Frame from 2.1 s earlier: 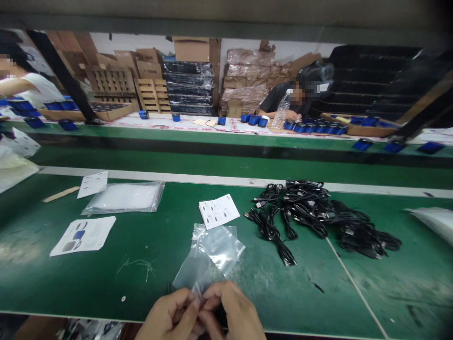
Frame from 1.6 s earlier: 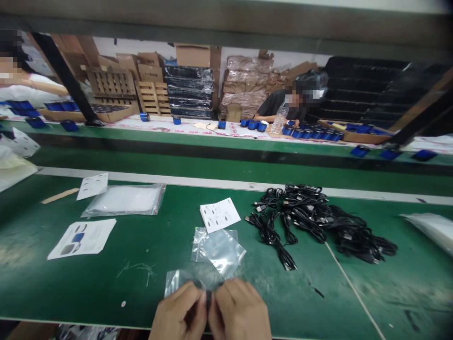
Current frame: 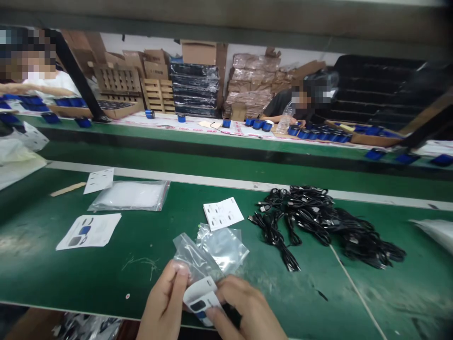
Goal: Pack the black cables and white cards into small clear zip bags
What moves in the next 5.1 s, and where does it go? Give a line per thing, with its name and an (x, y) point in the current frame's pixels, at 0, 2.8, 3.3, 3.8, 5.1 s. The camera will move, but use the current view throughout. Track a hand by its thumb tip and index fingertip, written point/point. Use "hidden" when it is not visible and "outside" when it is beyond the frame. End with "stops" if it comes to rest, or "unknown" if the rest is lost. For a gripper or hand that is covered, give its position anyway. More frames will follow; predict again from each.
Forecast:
small clear zip bag: (195, 261) (193, 286) (198, 279) (202, 272) (218, 306)
white printed card: (202, 299) (186, 285) (192, 278) (197, 271) hidden
coiled black USB cable: (290, 258) (290, 258) (288, 251) (249, 301) (213, 300)
right hand: (215, 308)/(211, 313) (221, 308)/(211, 306) (286, 252)/(284, 238) (268, 305)/(255, 293) (225, 303)/(223, 312)

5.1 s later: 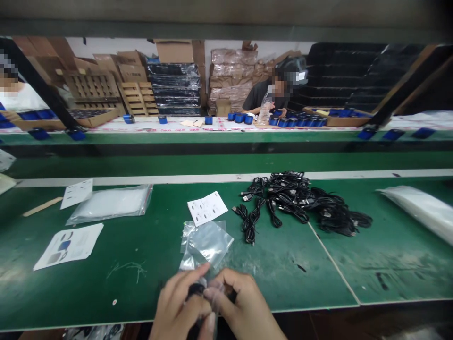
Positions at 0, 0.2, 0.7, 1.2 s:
small clear zip bag: (202, 295) (203, 316) (197, 303) (200, 302)
white printed card: hidden (197, 316) (196, 307) (200, 307)
coiled black USB cable: (198, 291) (198, 312) (202, 306) (202, 304)
right hand: (209, 291)/(207, 299) (216, 303)/(202, 309) (217, 286)/(220, 295) (220, 280)/(220, 294)

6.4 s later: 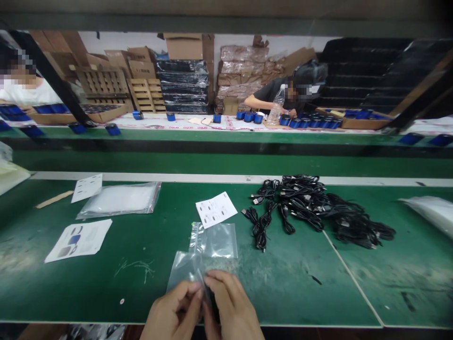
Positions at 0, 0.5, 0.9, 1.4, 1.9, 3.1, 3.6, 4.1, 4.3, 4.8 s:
small clear zip bag: (187, 273) (185, 278) (185, 278) (186, 278) (185, 280) (166, 258) (162, 256) (163, 262) (185, 262) (197, 289)
white printed card: (217, 210) (217, 210) (217, 210) (205, 209) (205, 209) (192, 306) (186, 307) (202, 296) (202, 282) (191, 286)
left hand: (205, 292)/(208, 302) (200, 286)/(197, 308) (198, 282)/(194, 306) (198, 282)/(193, 309) (197, 283)/(193, 307) (167, 264)/(168, 285) (159, 263)/(163, 282) (186, 279)/(187, 300) (200, 294)/(201, 304) unknown
right hand: (215, 297)/(203, 282) (223, 271)/(217, 285) (191, 225)/(208, 196) (201, 213)/(210, 198) (199, 216)/(209, 203) (202, 316)/(203, 280) unknown

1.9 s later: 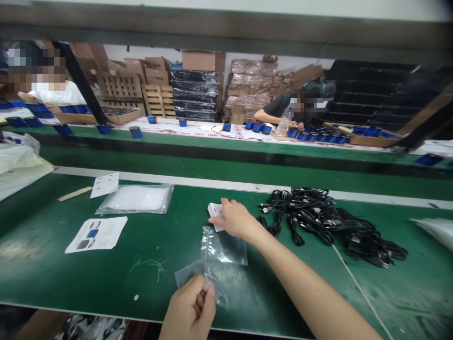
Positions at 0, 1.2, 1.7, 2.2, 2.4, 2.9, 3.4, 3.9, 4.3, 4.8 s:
small clear zip bag: (198, 280) (183, 257) (178, 255) (180, 261) (199, 263) (210, 291) (212, 279) (213, 268) (214, 269) (224, 280)
white printed card: (217, 213) (206, 307) (200, 307) (214, 298) (213, 284) (203, 288) (208, 274) (212, 262) (208, 261) (216, 272)
coiled black USB cable: (275, 227) (275, 227) (275, 227) (275, 227) (275, 227) (275, 227) (274, 240) (244, 295) (233, 287) (228, 282)
left hand: (211, 284)/(206, 309) (184, 263)/(184, 283) (176, 261)/(179, 280) (201, 279)/(201, 300) (215, 295)/(214, 306) unknown
right hand: (212, 220)/(221, 208) (216, 317)/(218, 282) unknown

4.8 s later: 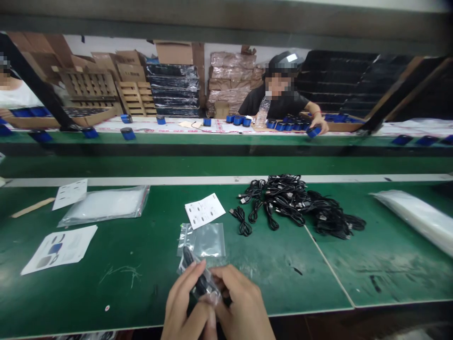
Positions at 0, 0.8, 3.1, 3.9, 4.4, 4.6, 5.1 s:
small clear zip bag: (198, 276) (199, 313) hidden hidden hidden hidden hidden
small clear zip bag: (203, 239) (203, 239) (172, 288) (178, 294) (184, 268) (182, 270) (180, 268)
white printed card: (193, 269) (198, 315) hidden hidden hidden hidden hidden
coiled black USB cable: (200, 278) (202, 311) hidden hidden hidden hidden hidden
left hand: (202, 309)/(210, 326) (198, 293)/(194, 313) (177, 287)/(185, 272) (178, 294)/(175, 295) unknown
right hand: (214, 296)/(203, 282) (215, 305)/(212, 307) (183, 303)/(168, 305) (205, 291)/(210, 272) (196, 303)/(191, 286) (200, 295)/(189, 288) (199, 277)/(195, 298)

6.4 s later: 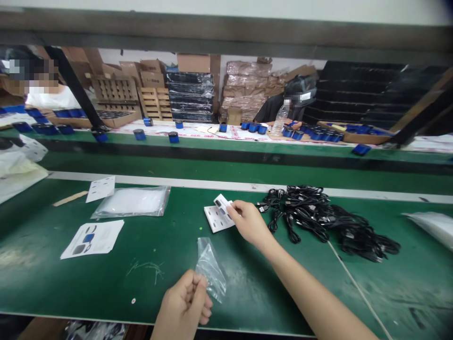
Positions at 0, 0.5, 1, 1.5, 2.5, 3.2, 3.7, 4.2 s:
small clear zip bag: (210, 269) (194, 258) (183, 256) (198, 257) hidden (205, 271) (203, 267) (210, 264)
white printed card: (224, 207) (213, 300) (210, 305) (218, 303) hidden (203, 266) (201, 262) (207, 257)
coiled black USB cable: (262, 230) (262, 230) (262, 230) (262, 230) (262, 230) (242, 275) (239, 276) (237, 280)
left hand: (214, 275)/(208, 293) (194, 265)/(193, 274) (186, 267)/(188, 280) (200, 281)/(202, 294) unknown
right hand: (228, 211)/(227, 222) (222, 299)/(223, 307) (206, 328)/(210, 315) (231, 308)/(219, 309) (238, 276)/(236, 264) (242, 273)/(247, 266) (246, 271)/(250, 264) (255, 285)/(251, 288)

